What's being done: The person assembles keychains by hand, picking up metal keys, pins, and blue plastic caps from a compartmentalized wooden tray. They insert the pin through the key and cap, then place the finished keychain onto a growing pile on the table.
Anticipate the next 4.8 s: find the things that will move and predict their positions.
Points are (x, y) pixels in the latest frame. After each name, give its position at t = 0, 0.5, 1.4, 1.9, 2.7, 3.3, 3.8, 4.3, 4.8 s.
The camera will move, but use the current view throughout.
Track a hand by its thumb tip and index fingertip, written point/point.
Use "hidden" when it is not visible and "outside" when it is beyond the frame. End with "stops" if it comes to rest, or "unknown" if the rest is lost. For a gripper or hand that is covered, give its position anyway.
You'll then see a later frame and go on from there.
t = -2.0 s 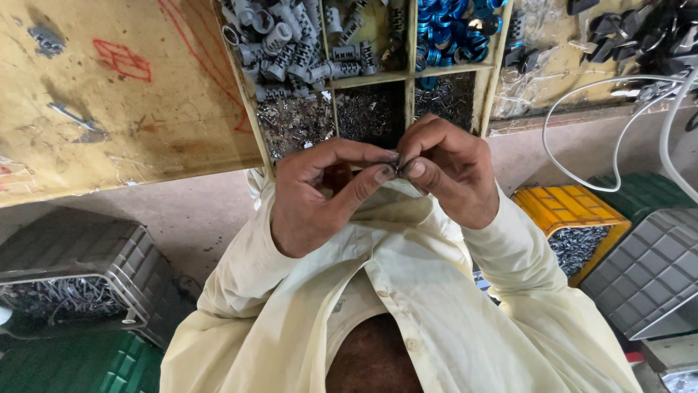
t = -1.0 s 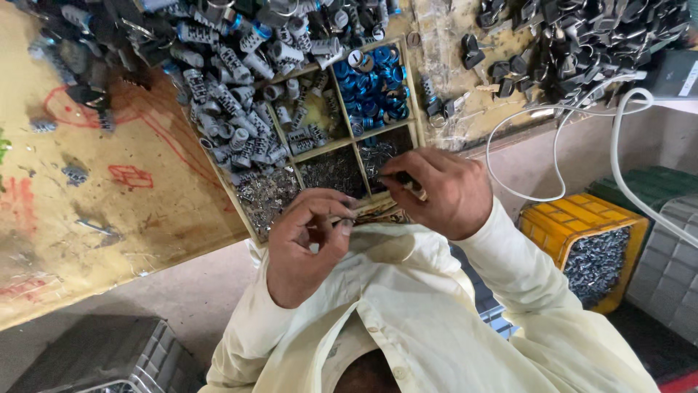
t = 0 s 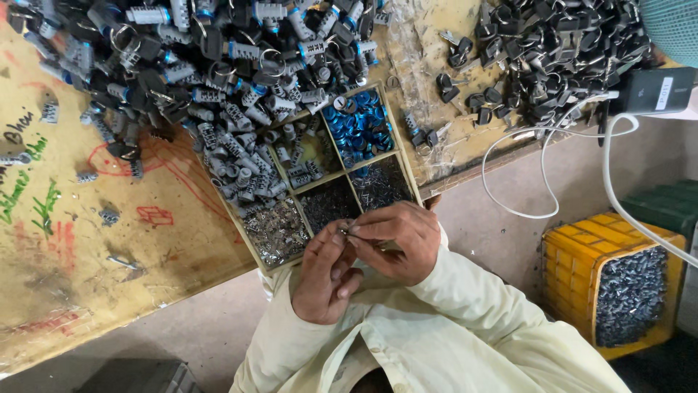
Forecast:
small metal lock piece: (342, 230) (329, 232) (329, 237) (328, 234) (313, 258) (305, 252) (339, 267) hidden hidden
thin metal pin: (349, 233) (335, 234) (333, 239) (332, 239) hidden hidden hidden hidden hidden
grey lock cylinder: hidden hidden hidden hidden hidden hidden (354, 250) (353, 249) (337, 243)
left hand: (337, 235)/(347, 231) (322, 236)/(337, 233) (326, 238)/(330, 232) (324, 235)/(331, 229) (316, 259)/(315, 249) (306, 260)/(299, 250) (330, 278)/(331, 264) (339, 262)/(329, 255) (343, 258)/(325, 249)
right hand: (352, 240)/(365, 229) (341, 245)/(344, 236) (343, 250)/(349, 241) (343, 243)/(346, 232) (340, 260)/(319, 259) (286, 163)/(281, 151) (365, 259)/(359, 241) (363, 247)/(355, 234) (357, 244)/(340, 242)

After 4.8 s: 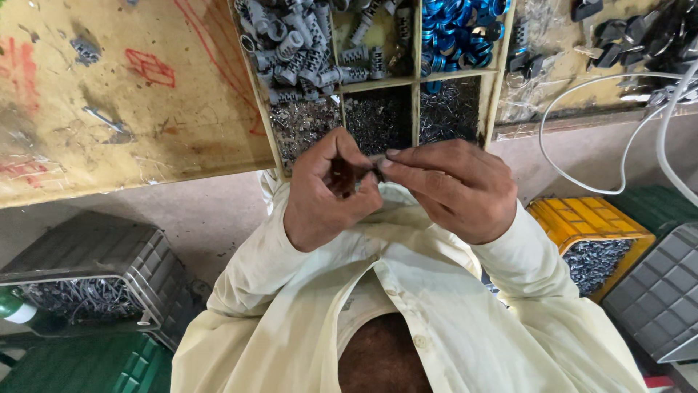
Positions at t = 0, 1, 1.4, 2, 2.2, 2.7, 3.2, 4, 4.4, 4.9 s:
grey lock cylinder: (378, 166) (400, 164) (425, 163) (425, 200) (425, 186) (401, 191) hidden hidden hidden hidden
blue cap: hidden hidden (429, 159) (437, 204) (434, 188) hidden hidden hidden hidden hidden
bunch of black-headed keys with a lock cylinder: (525, 61) (525, 61) (525, 61) (525, 61) (523, 69) (446, 171) (394, 179) hidden hidden hidden
left hand: (377, 185)/(359, 169) (395, 186)/(397, 148) (413, 178)/(424, 145) (422, 223)/(434, 194) (422, 199)/(432, 175) (398, 197)/(411, 174) (391, 204)/(405, 197) (332, 179)/(328, 157) (325, 151)/(315, 134) (320, 155)/(314, 140)
right hand: (404, 173)/(392, 166) (442, 118)/(460, 112) (440, 166)/(454, 155) (465, 183)/(472, 161) (524, 100)/(541, 81) (428, 187)/(449, 165) (441, 220)/(414, 192) (395, 133)/(391, 94) (388, 144)/(393, 125) (380, 156)/(383, 137)

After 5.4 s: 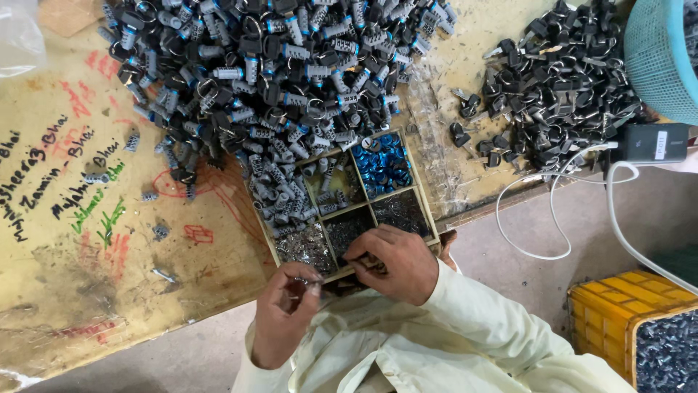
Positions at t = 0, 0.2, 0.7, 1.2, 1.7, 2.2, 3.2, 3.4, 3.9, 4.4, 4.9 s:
small metal lock piece: (313, 283) (298, 279) (340, 272) (339, 281) (344, 275) (346, 267) (362, 258) (359, 258) (354, 260) (350, 266) (340, 270)
tiny dark spring: hidden (343, 261) (346, 270) (344, 279) (347, 275) hidden hidden hidden hidden hidden hidden
left hand: (314, 289)/(310, 280) (293, 299)/(297, 289) (332, 277)/(328, 263) (331, 287)/(332, 276) (335, 286)/(334, 275) (344, 276)/(343, 265) (352, 263)/(366, 259) (349, 262)/(365, 260) (346, 266)/(358, 258) (334, 283)/(337, 273) (293, 276)/(294, 264)
right hand: (358, 267)/(356, 255) (353, 266)/(353, 254) (357, 276)/(358, 262) (351, 284)/(350, 277) (357, 282)/(363, 266) (399, 237)/(403, 229) (373, 270)/(379, 257) (370, 271)/(377, 256) (364, 270)/(377, 260) (380, 277)/(373, 266) (351, 274)/(343, 268)

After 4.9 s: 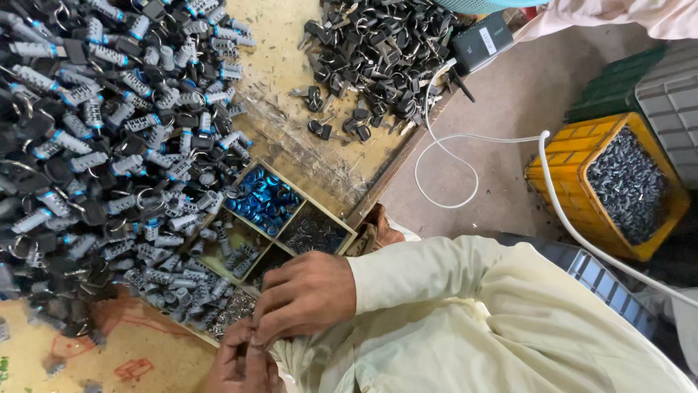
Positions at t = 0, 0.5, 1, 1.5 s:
small metal lock piece: (275, 324) (270, 332) (265, 340) (269, 335)
left hand: (255, 341)/(252, 327) (264, 334)/(265, 324) (265, 346)/(260, 338) (274, 341)/(266, 336)
right hand: (275, 332)/(260, 338) (278, 344)/(255, 342) (218, 262)/(199, 261) (206, 272)/(187, 267)

